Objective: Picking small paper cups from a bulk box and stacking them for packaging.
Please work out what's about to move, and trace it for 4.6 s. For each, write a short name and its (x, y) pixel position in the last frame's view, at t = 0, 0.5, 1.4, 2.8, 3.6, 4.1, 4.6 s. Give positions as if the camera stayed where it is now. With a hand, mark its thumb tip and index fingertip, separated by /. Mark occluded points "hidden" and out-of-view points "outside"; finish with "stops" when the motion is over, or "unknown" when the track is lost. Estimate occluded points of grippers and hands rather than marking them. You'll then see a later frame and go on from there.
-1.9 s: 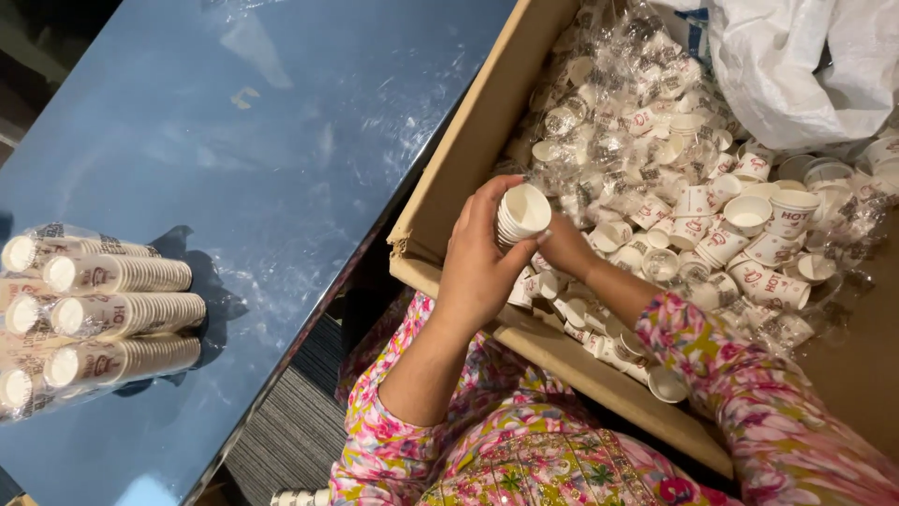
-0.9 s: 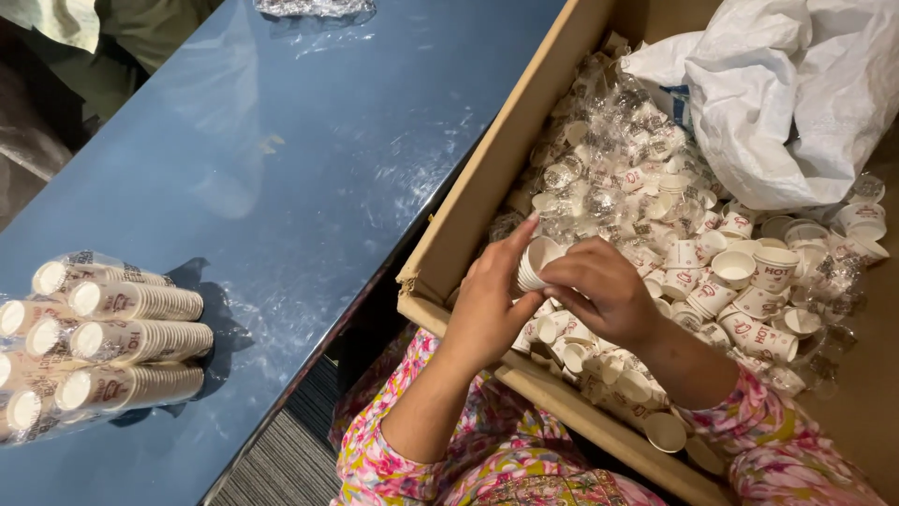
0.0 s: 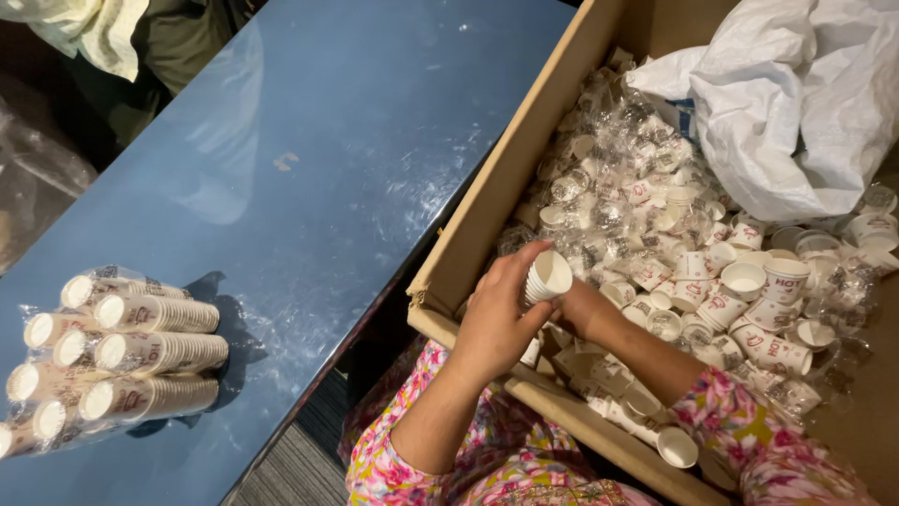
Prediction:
stack of white paper cups: (546, 278) (565, 305) (567, 272) (417, 406) outside outside outside
white paper cup with red print: hidden hidden hidden (484, 409) outside (272, 503) outside
left hand: (554, 311)/(546, 248) (568, 331)/(568, 269) (576, 301)/(573, 243) (445, 435)/(397, 378) outside outside outside
right hand: (544, 311)/(539, 295) (575, 296)/(573, 271) (551, 301)/(545, 305) (529, 398)/(482, 393) outside/(247, 495) outside/(268, 475) outside/(272, 486)

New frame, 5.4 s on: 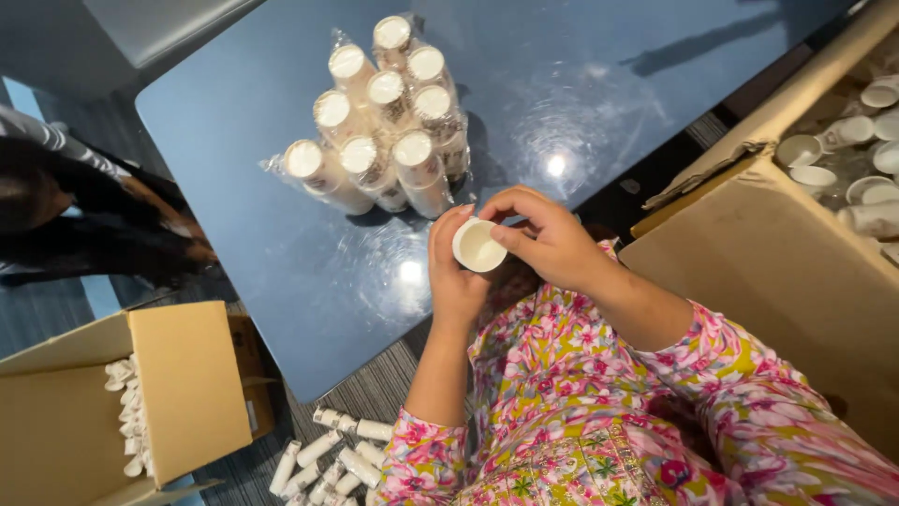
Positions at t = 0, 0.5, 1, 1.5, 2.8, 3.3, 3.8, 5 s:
stack of white paper cups: (479, 246) (475, 244) (465, 237) (466, 237) outside outside outside outside
left hand: (499, 249)/(464, 211) (492, 253)/(466, 213) (494, 245)/(461, 209) (494, 244)/(450, 209) outside outside outside outside
right hand: (496, 232)/(485, 219) (682, 210)/(689, 174) (810, 236)/(812, 209) (884, 165)/(877, 119) outside outside outside outside

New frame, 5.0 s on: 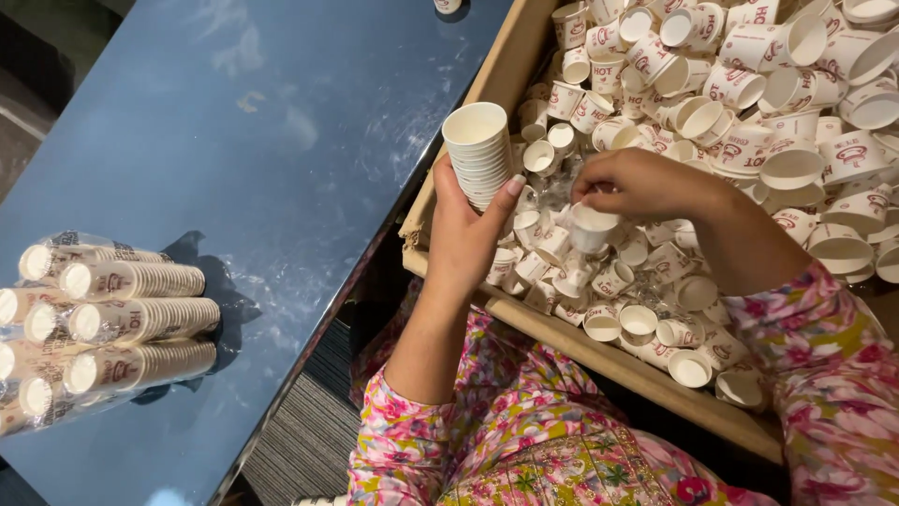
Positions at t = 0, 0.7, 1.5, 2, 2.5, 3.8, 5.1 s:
stack of white paper cups: (479, 155) (547, 186) (564, 150) (557, 155) (557, 155) (557, 161) (555, 166)
white paper cup with red print: (591, 226) (583, 168) hidden hidden hidden hidden hidden
left hand: (519, 181)/(470, 148) (551, 227)/(518, 160) (545, 221)/(527, 159) (535, 214)/(522, 159) (523, 217)/(519, 160) (534, 212)/(526, 167) (535, 217)/(527, 173)
right hand: (586, 205)/(576, 200) (579, 153)/(561, 136) (612, 144)/(608, 83) (604, 154)/(606, 98) (600, 161)/(605, 104) (593, 176)/(604, 118) (593, 180)/(599, 119)

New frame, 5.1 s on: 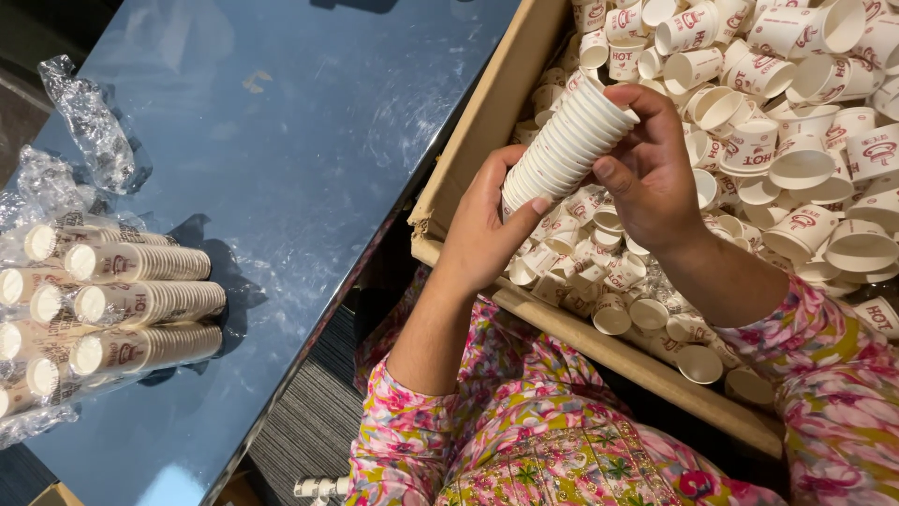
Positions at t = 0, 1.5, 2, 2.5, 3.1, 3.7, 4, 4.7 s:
stack of white paper cups: (565, 149) (564, 161) (565, 162) stops
left hand: (542, 202)/(535, 156) (550, 207)/(532, 157) (551, 208)/(531, 157) (553, 210)/(530, 160) (554, 213)/(529, 160) (557, 213)/(530, 162) (557, 214)/(532, 163) (564, 218)/(531, 163)
right hand: (605, 164)/(614, 99) (574, 201)/(614, 114) (579, 199)/(614, 114) (586, 192)/(611, 115) (595, 186)/(612, 116) (612, 180)/(612, 116) (623, 175)/(613, 117) (645, 164)/(621, 112)

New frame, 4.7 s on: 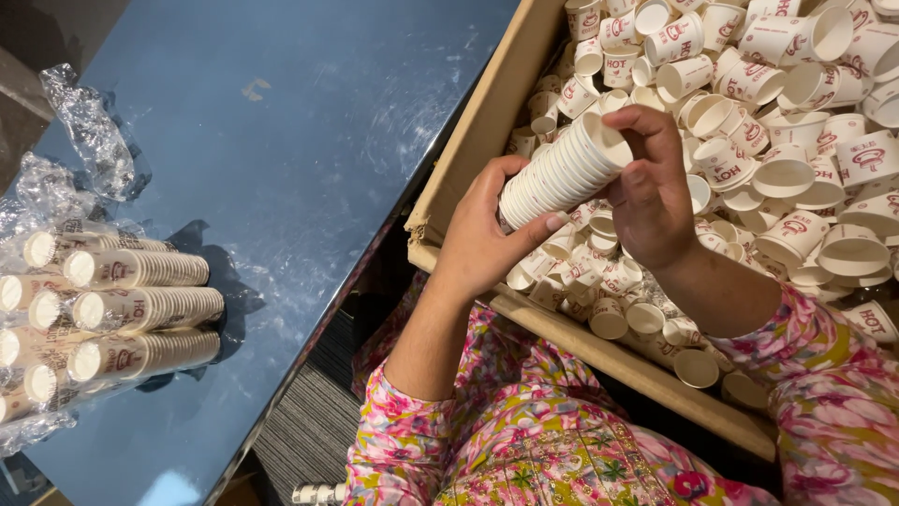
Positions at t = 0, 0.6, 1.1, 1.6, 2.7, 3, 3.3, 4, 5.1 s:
stack of white paper cups: (562, 173) (537, 176) (520, 165) (537, 182) (542, 181) (543, 172) (519, 182) (695, 35) (677, 53)
clear plastic sleeve: hidden hidden hidden hidden hidden hidden hidden (551, 143) (584, 228)
left hand: (561, 222)/(530, 168) (554, 221)/(528, 153) (545, 202)/(507, 144) (557, 219)/(529, 157) (561, 214)/(530, 157) (553, 204)/(522, 154) (508, 173)/(497, 131) (513, 151)/(513, 136) (569, 236)/(585, 201)
right hand: (641, 169)/(618, 117) (601, 166)/(570, 135) (558, 197)/(559, 183) (587, 189)/(570, 166) (618, 131)/(626, 118) (600, 148)/(596, 136) (503, 248)/(542, 127) (649, 98)/outside (622, 132)/outside

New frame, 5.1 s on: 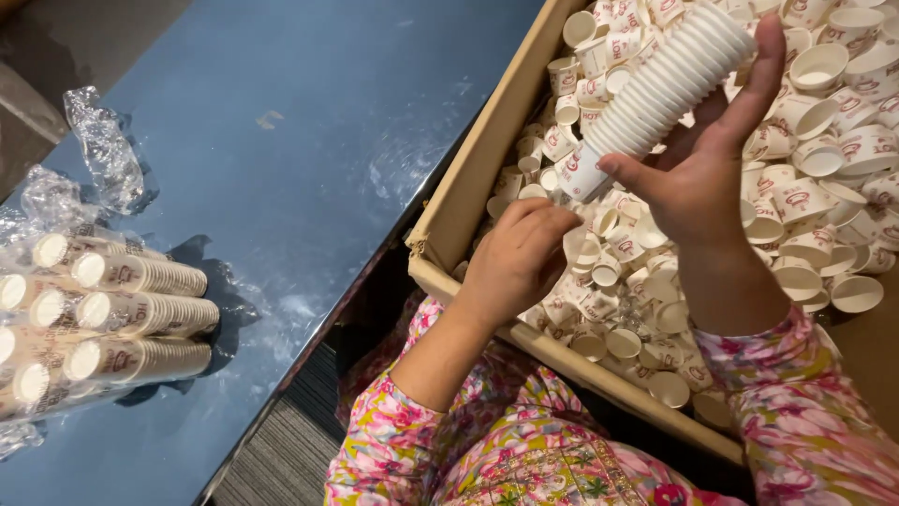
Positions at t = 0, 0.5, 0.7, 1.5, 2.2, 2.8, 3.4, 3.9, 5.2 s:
stack of white paper cups: (655, 101) (633, 130) (634, 131) (643, 131) (655, 126) (626, 141) (592, 161) (583, 166) (566, 236)
clear plastic sleeve: (573, 242) (576, 261) (579, 264) (570, 240) (564, 210) (570, 231) (563, 236) (552, 241) (548, 241)
left hand: (559, 249)/(576, 217) (560, 250)/(587, 230) (557, 252)/(586, 227) (559, 238)/(568, 193) (565, 243)/(567, 225) (570, 243)/(567, 225) (556, 234)/(554, 214) (556, 229)/(546, 206) (579, 270)/(577, 204)
right hand: (609, 163)/(764, 63) (592, 185)/(720, 78) (591, 187)/(725, 90) (605, 186)/(728, 82) (652, 164)/(740, 79) (584, 196)/(708, 103) (576, 218)/(649, 116) (569, 231)/(645, 109) (576, 233)/(574, 154)

